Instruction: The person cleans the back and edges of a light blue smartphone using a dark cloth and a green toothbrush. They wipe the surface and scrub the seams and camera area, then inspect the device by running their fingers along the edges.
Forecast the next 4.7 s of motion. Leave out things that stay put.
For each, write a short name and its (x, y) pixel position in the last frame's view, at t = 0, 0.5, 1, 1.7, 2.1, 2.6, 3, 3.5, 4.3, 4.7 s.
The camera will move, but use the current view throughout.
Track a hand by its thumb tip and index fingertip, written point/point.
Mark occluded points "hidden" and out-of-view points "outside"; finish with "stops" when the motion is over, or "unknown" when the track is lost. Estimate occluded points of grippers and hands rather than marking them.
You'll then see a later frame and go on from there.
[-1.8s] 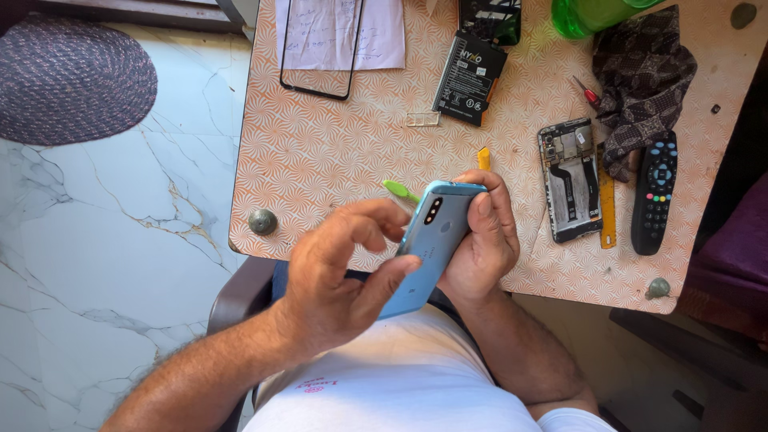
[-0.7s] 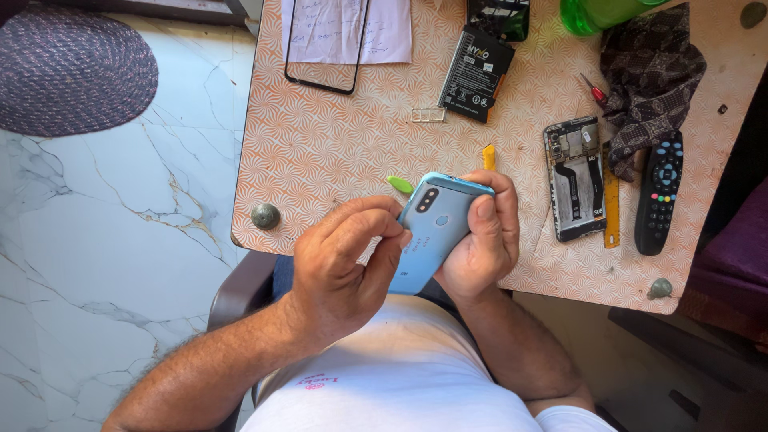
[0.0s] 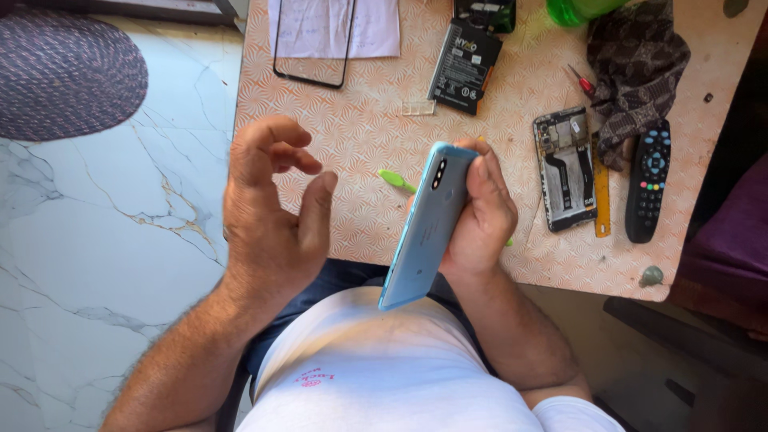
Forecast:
light blue smartphone: (425, 224) (424, 216) (442, 199) (425, 204) (427, 207) (427, 204) (432, 205) (449, 200) stops
left hand: (322, 177)/(300, 148) (390, 231)/(394, 242) (397, 269)/(413, 225) (391, 237)/(396, 212) (392, 239)/(395, 215) (392, 239)/(396, 215) (398, 240)/(399, 220) (421, 234)/(421, 214) (422, 237)/(403, 236) (422, 237)/(409, 229)
right hand: (487, 159)/(458, 147) (491, 151)/(466, 142) (496, 166)/(481, 139) (467, 181)/(485, 131) (468, 184)/(488, 138) (468, 179)/(485, 136) (471, 179)/(487, 136) (494, 184)/(517, 140) stops

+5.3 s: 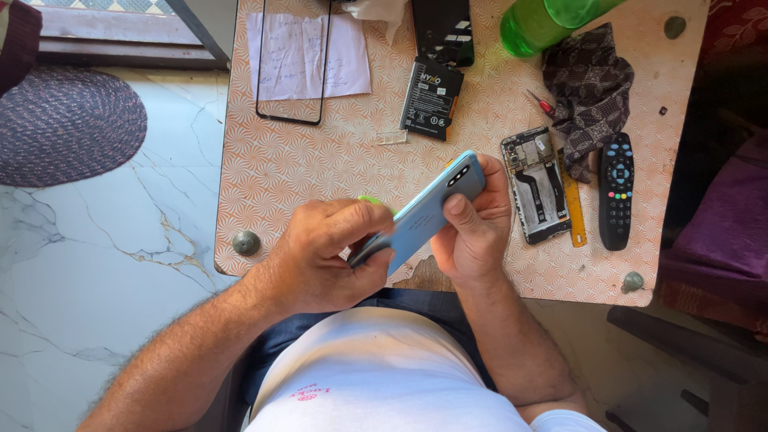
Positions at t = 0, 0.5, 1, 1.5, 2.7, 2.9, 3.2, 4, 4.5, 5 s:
left hand: (385, 250)/(390, 231) (399, 243)/(374, 241) (393, 243)/(380, 235) (394, 241)/(365, 250) (396, 241)/(383, 244) (400, 245)/(386, 237) (406, 255)/(380, 252) (400, 255)/(404, 219) (379, 237)/(365, 229) (387, 245)/(391, 227)

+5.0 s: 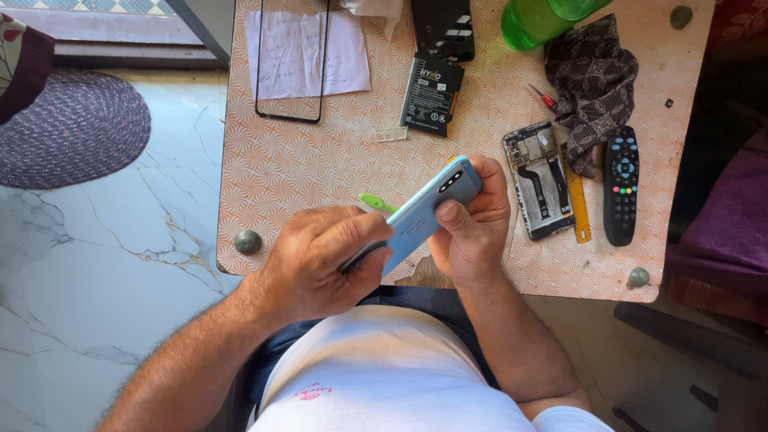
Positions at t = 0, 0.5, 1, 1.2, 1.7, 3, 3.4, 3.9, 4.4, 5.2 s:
light blue smartphone: (409, 223) (409, 223) (408, 225) (409, 225) (409, 225) (408, 234) (407, 230) (390, 249) (347, 236) (337, 224)
left hand: (383, 247)/(386, 229) (385, 255)/(373, 245) (376, 258)/(385, 233) (384, 258)/(377, 251) (377, 259)/(385, 237) (357, 231)/(390, 232) (376, 264)/(373, 241) (372, 258)/(375, 170) (347, 180)/(376, 141) (338, 158)/(353, 134)
right hand: (446, 208)/(464, 166) (445, 210)/(462, 167) (445, 210)/(461, 169) (445, 210)/(461, 169) (445, 210)/(461, 169) (455, 214)/(469, 164) (447, 211)/(465, 168) (426, 221)/(432, 166) (332, 303)/(361, 210) (345, 313)/(339, 253)

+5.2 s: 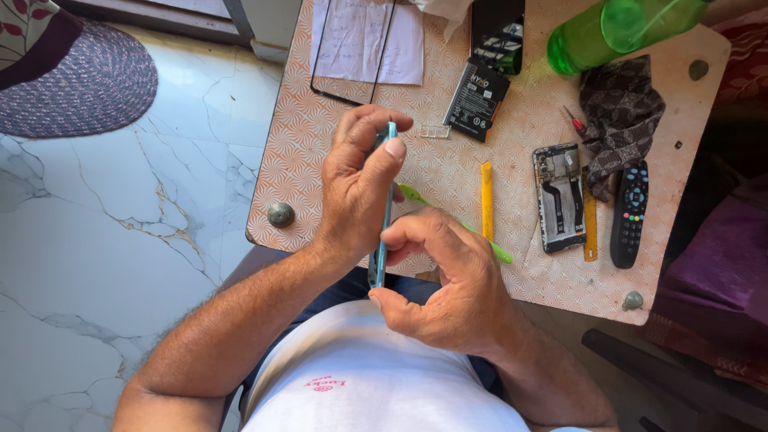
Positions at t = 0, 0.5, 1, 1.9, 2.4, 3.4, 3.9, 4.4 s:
light blue smartphone: (385, 206) (383, 203) (388, 204) (394, 203) (410, 223) (458, 211) stops
left hand: (398, 144)/(410, 125) (391, 142)/(403, 120) (396, 142)/(408, 120) (404, 145)/(416, 124) (432, 172)/(464, 147) (423, 243)/(419, 235) (426, 243)/(412, 237) (431, 229)/(414, 232)
right hand: (379, 294)/(389, 234) (382, 291)/(389, 242) (384, 290)/(392, 239) (387, 287)/(397, 247) (404, 247)/(488, 119) (468, 217)/(494, 187) (477, 215)/(497, 185) (471, 213)/(491, 185)

